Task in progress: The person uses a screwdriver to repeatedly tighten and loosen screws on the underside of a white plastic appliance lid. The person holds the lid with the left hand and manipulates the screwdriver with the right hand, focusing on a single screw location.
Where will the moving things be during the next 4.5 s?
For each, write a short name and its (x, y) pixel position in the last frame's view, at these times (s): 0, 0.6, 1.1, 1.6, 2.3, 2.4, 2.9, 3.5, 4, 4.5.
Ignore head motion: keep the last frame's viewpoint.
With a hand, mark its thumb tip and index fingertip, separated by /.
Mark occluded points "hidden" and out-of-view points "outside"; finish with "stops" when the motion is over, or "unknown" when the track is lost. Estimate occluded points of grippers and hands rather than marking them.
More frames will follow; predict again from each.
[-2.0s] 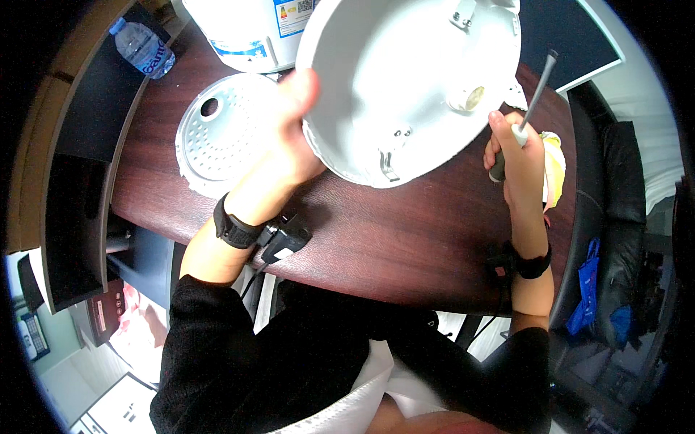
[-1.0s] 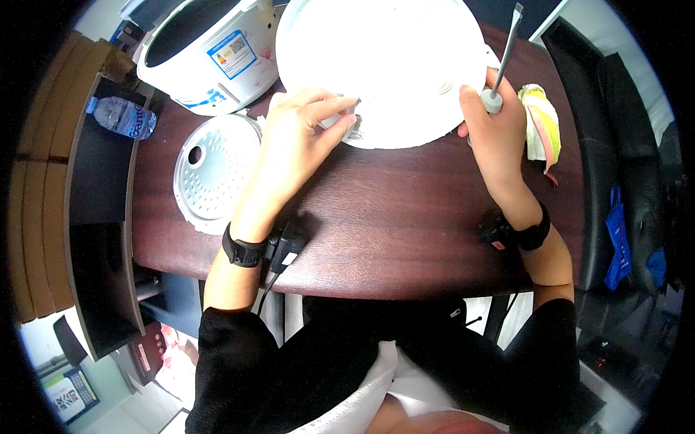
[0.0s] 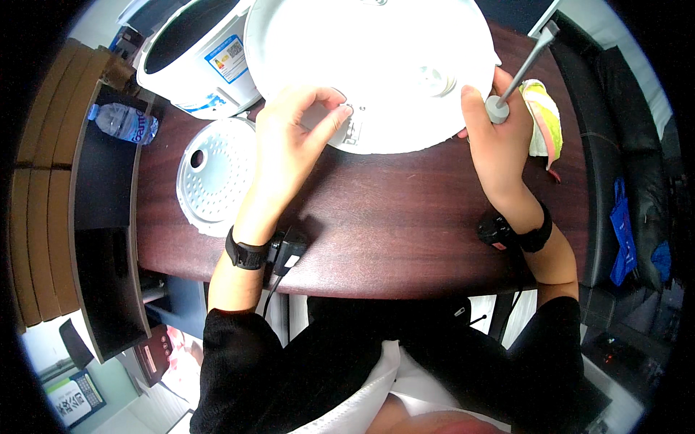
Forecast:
white plastic rice cooker lid: (369, 63) (363, 61) (355, 60) (375, 51) (338, 65) (333, 66) (340, 74) (314, 86) (304, 96) (304, 99)
gray-handled flathead screwdriver: (502, 102) (502, 120) (499, 143) (500, 91) (450, 107) (449, 99) (461, 95) (442, 101) (442, 115) (434, 116)
left hand: (345, 114)/(339, 102) (335, 106)/(330, 101) (339, 108)/(327, 102) (331, 107)/(326, 101) (327, 137)/(323, 97) (310, 132)/(317, 98) (263, 165)/(299, 96) (272, 136)/(309, 89) (251, 112)/(289, 76) (249, 112)/(291, 87)
right hand: (463, 89)/(469, 70) (459, 98)/(472, 72) (453, 106)/(472, 77) (465, 84)/(464, 68) (424, 100)/(423, 115) (426, 95)/(429, 112) (436, 91)/(434, 107) (450, 127)/(439, 105) (469, 129)/(462, 112) (461, 131)/(455, 113)

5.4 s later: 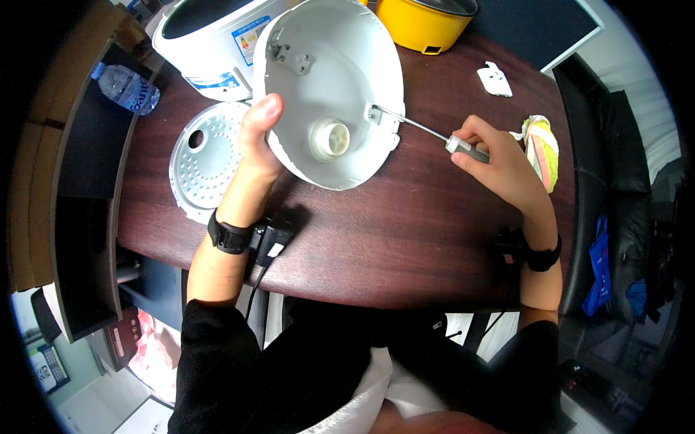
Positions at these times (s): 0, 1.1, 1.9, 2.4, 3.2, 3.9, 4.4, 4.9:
gray-handled flathead screwdriver: (441, 138) (428, 146) (422, 156) (422, 162) (421, 166) (426, 161) (439, 117) (396, 100)
left hand: (271, 95)/(312, 73) (260, 108)/(296, 79) (260, 110)/(295, 92) (268, 106)/(297, 89) (262, 105)/(299, 87) (244, 112)/(291, 100) (275, 116)/(305, 91) (286, 114)/(305, 79)
right hand: (456, 157)/(464, 144) (441, 162)/(448, 152) (421, 169)/(443, 182) (419, 155)/(422, 187) (420, 148)/(423, 188) (424, 139)/(433, 182) (445, 127)/(458, 151) (411, 110)/(424, 129)

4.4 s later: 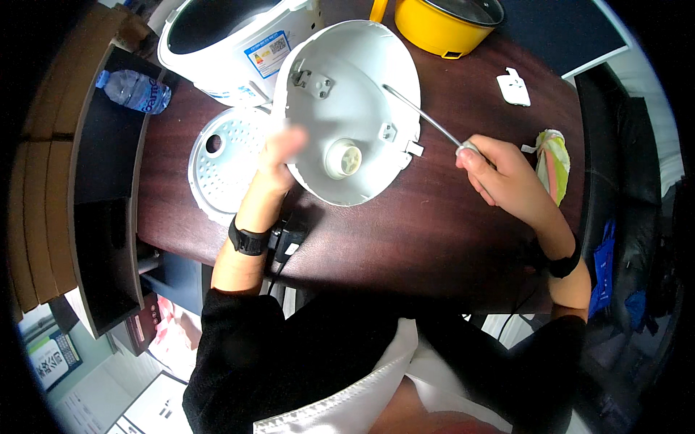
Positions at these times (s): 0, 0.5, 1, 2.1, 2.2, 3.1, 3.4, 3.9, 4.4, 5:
gray-handled flathead screwdriver: (454, 140) (413, 126) (406, 148) (455, 167) (455, 167) (452, 166) (451, 187) (449, 168) (456, 169) (459, 158)
left hand: (294, 143)/(322, 106) (306, 144)/(322, 93) (315, 145)/(321, 82) (307, 144)/(311, 80) (307, 145)/(311, 80) (308, 136)/(314, 76) (300, 129)/(324, 91) (300, 128)/(326, 89) (310, 135)/(322, 79) (298, 130)/(316, 84)
right hand: (458, 153)/(469, 174) (426, 141)/(438, 155) (411, 162)/(429, 192) (464, 183)/(475, 180) (463, 183)/(474, 181) (461, 180)/(473, 189) (459, 180)/(454, 209) (460, 179)/(470, 195) (467, 182)/(473, 198) (468, 177)/(480, 165)

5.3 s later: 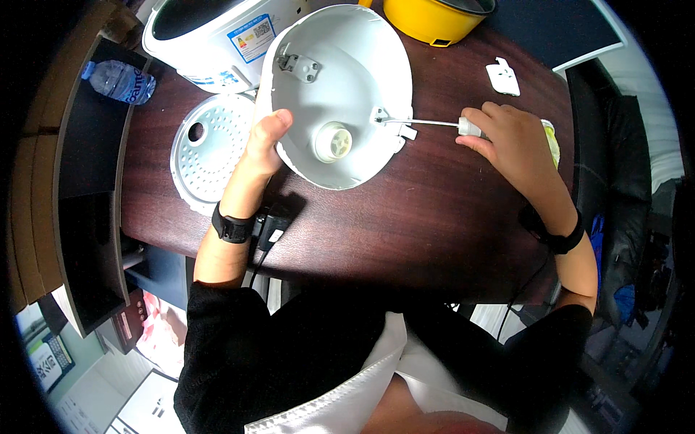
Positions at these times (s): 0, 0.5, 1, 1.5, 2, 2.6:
gray-handled flathead screwdriver: (445, 124) (443, 166) (439, 152) (436, 165) (431, 147) (439, 140)
right hand: (461, 143)/(474, 127) (448, 168)/(453, 189) (448, 160)/(459, 179) (443, 159)/(441, 190) (441, 156)/(454, 172) (448, 158)/(465, 156)

